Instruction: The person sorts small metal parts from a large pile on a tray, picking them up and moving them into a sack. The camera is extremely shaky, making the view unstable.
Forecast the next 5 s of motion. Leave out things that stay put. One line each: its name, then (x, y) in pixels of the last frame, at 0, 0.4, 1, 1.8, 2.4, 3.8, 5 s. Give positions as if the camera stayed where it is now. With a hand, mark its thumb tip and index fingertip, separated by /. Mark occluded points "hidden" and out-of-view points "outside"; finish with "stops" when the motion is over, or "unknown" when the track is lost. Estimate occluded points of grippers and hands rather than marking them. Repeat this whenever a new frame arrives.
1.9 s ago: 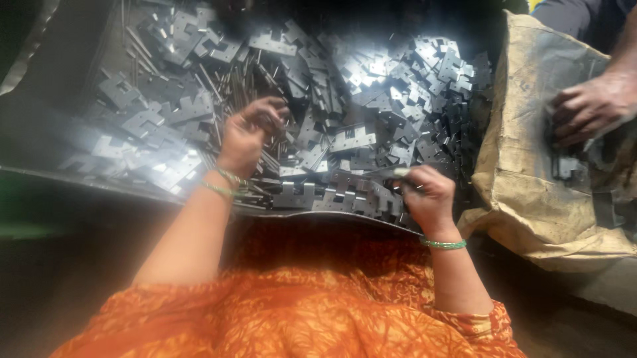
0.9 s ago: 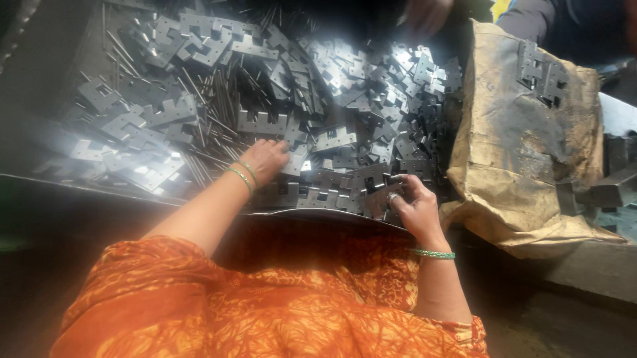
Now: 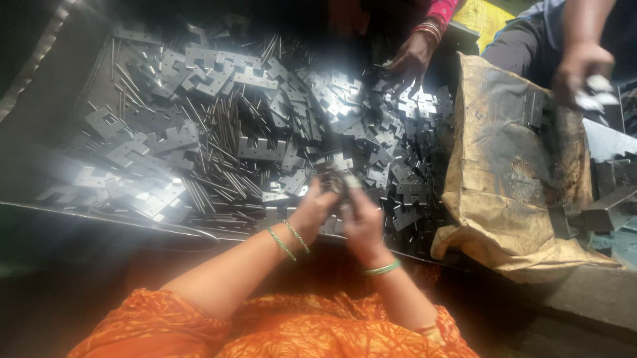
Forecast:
notched steel hinge plate: (342, 179) (517, 154) (505, 186) (505, 186) (505, 186) hidden hidden
notched steel hinge plate: (329, 163) (329, 163) (329, 165) (330, 169) (354, 193) (443, 201) hidden
notched steel hinge plate: (261, 149) (262, 143) (263, 135) (209, 141) hidden hidden hidden
left hand: (340, 186)/(338, 172) (268, 163)/(269, 149) (269, 139)/(266, 130) (252, 145)/(253, 137) (165, 147)/(123, 143) (279, 171)/(282, 170) (277, 148)/(281, 135)
right hand: (341, 201)/(343, 179) (523, 173)/(524, 157) (341, 169)/(349, 157) (348, 167)/(351, 144) (382, 196)/(379, 169) (428, 199)/(427, 174) (385, 186)/(382, 173)

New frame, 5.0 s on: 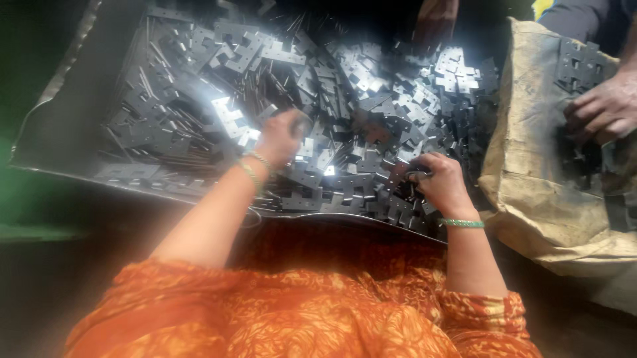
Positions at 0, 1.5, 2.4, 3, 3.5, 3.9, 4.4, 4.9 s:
notched steel hinge plate: (403, 174) (568, 154) (573, 163) hidden hidden hidden hidden hidden
notched steel hinge plate: hidden hidden (364, 162) (320, 179) (547, 114) (545, 134) stops
notched steel hinge plate: hidden hidden hidden hidden hidden hidden (281, 145) (231, 151)
left hand: (301, 132)/(306, 119) (307, 159)/(300, 142) (273, 187)/(272, 188) (308, 164)/(322, 161) (262, 142)/(247, 139) (268, 133)/(270, 123) (281, 149)/(279, 135) (222, 149)/(221, 108)
right hand: (414, 176)/(411, 161) (577, 165)/(588, 145) (393, 172)/(387, 164) (338, 188)/(334, 157) (520, 138)/(519, 127) (444, 134)/(461, 119) (409, 165)/(423, 147) (366, 137)/(350, 130)

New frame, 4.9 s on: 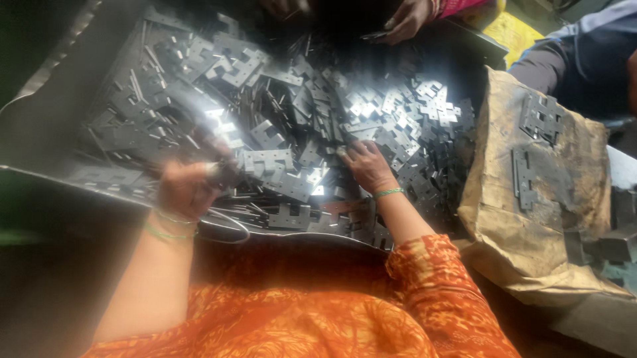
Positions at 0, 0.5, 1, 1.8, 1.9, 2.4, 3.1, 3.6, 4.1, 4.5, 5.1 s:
notched steel hinge plate: (221, 169) (309, 198) (543, 160) hidden hidden hidden hidden hidden hidden hidden hidden
notched steel hinge plate: hidden hidden hidden (221, 126) (210, 123) (243, 166) (275, 208) hidden hidden hidden hidden
notched steel hinge plate: hidden hidden hidden (357, 151) (362, 151) (384, 166) (348, 199) (372, 168) (487, 152) (532, 175) (532, 175)
left hand: (212, 167)/(214, 125) (301, 172)/(318, 179) (243, 159)/(229, 150) (224, 137)/(222, 131) (183, 117)/(188, 113) (243, 169)/(237, 167) (278, 183)/(297, 183) (298, 188)/(281, 167) (235, 186)/(218, 164) (245, 144)/(258, 125) (312, 165)/(310, 160)
right hand: (354, 157)/(338, 149) (318, 205)/(312, 183) (540, 171)/(543, 160) (360, 167)/(370, 144) (367, 167)/(377, 144) (392, 176)/(387, 165) (352, 210)/(339, 205) (391, 189)/(389, 165) (468, 167)/(467, 148) (380, 169)/(377, 158) (398, 172)/(398, 162)

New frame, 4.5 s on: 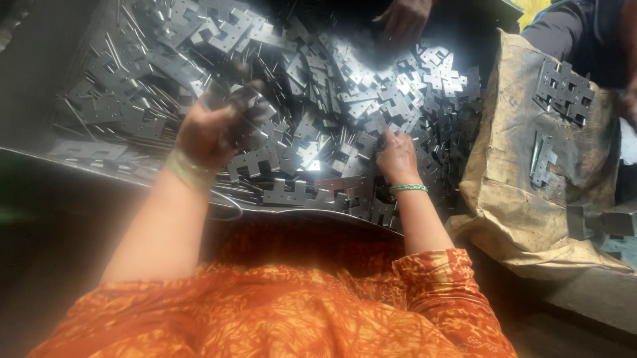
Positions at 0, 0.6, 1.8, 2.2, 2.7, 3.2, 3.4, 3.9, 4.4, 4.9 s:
notched steel hinge plate: (249, 111) hidden (534, 141) (555, 177) hidden hidden hidden hidden hidden hidden
notched steel hinge plate: hidden hidden hidden hidden (387, 145) (409, 160) (396, 135) (396, 156) (518, 140) (547, 176)
notched steel hinge plate: hidden hidden hidden hidden (204, 99) (235, 146) (225, 107) hidden hidden hidden
left hand: (254, 113)/(268, 94) (319, 143)/(316, 138) (258, 169)/(258, 150) (251, 176)/(259, 157) (215, 109)/(217, 100) (236, 149)/(233, 134) (247, 118)/(249, 104) (300, 181)/(295, 156) (282, 150)/(284, 140) (238, 130)/(237, 127)
right hand: (388, 149)/(385, 137) (407, 152)/(407, 142) (525, 160)/(533, 151) (461, 145)/(460, 136) (393, 152)/(392, 138) (416, 148)/(419, 133) (394, 145)/(401, 123) (405, 162)/(403, 143) (496, 153)/(495, 139) (388, 143)/(375, 130)

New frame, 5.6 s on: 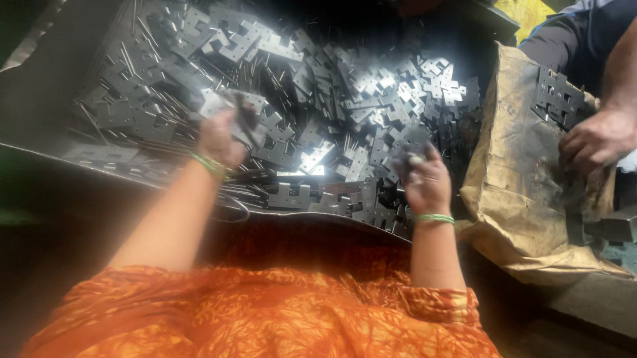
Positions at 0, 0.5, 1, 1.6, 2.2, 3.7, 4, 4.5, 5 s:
notched steel hinge plate: (410, 151) (402, 140) (528, 150) (543, 176) stops
notched steel hinge plate: hidden hidden hidden (257, 136) (222, 118) hidden hidden hidden hidden
notched steel hinge plate: hidden hidden hidden hidden (420, 144) (563, 185) stops
notched steel hinge plate: hidden hidden hidden hidden hidden hidden (335, 192) (415, 157) (312, 171)
left hand: (244, 111)/(257, 102) (321, 155)/(329, 133) (288, 150)/(295, 146) (256, 146)/(252, 133) (247, 115)/(252, 110) (270, 103)/(281, 101) (271, 146)/(259, 125) (273, 125)/(270, 117) (319, 158)/(325, 162)
right hand: (412, 159)/(418, 139) (416, 158)/(415, 138) (504, 157)/(502, 147) (369, 164)/(350, 156) (403, 144)/(417, 119) (338, 185)/(330, 186) (352, 193)/(336, 189) (420, 154)/(410, 138) (320, 181)/(314, 150)

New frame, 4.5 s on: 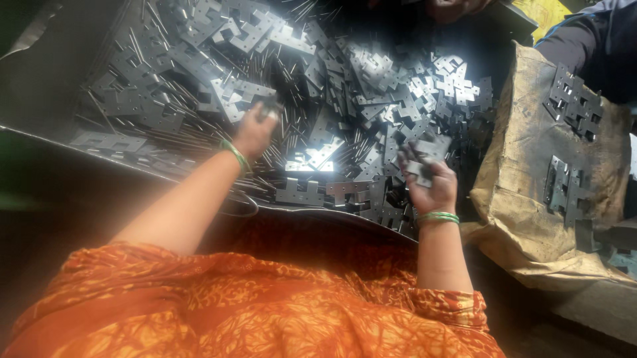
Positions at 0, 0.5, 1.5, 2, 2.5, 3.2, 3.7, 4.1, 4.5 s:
notched steel hinge plate: (425, 159) (320, 169) (350, 142) (434, 187) (632, 187) (556, 190) hidden hidden hidden
notched steel hinge plate: hidden hidden hidden hidden hidden (230, 113) (246, 124) (257, 131) (265, 136)
notched steel hinge plate: hidden hidden hidden hidden (348, 196) (334, 198) (394, 184) (382, 171) (356, 152)
left hand: (281, 120)/(279, 111) (326, 155)/(333, 160) (327, 125)/(334, 132) (244, 106)/(218, 83) (289, 166)/(296, 145) (237, 125)/(236, 85) (247, 156)/(245, 148) (233, 167)/(235, 150) (283, 140)/(290, 133)
right hand: (430, 156)/(420, 139) (328, 180)/(324, 148) (362, 161)/(364, 133) (438, 193)/(436, 171) (611, 212)/(621, 199) (367, 194)/(355, 174) (398, 191)/(395, 181) (390, 178)/(387, 163) (359, 172)/(364, 137)

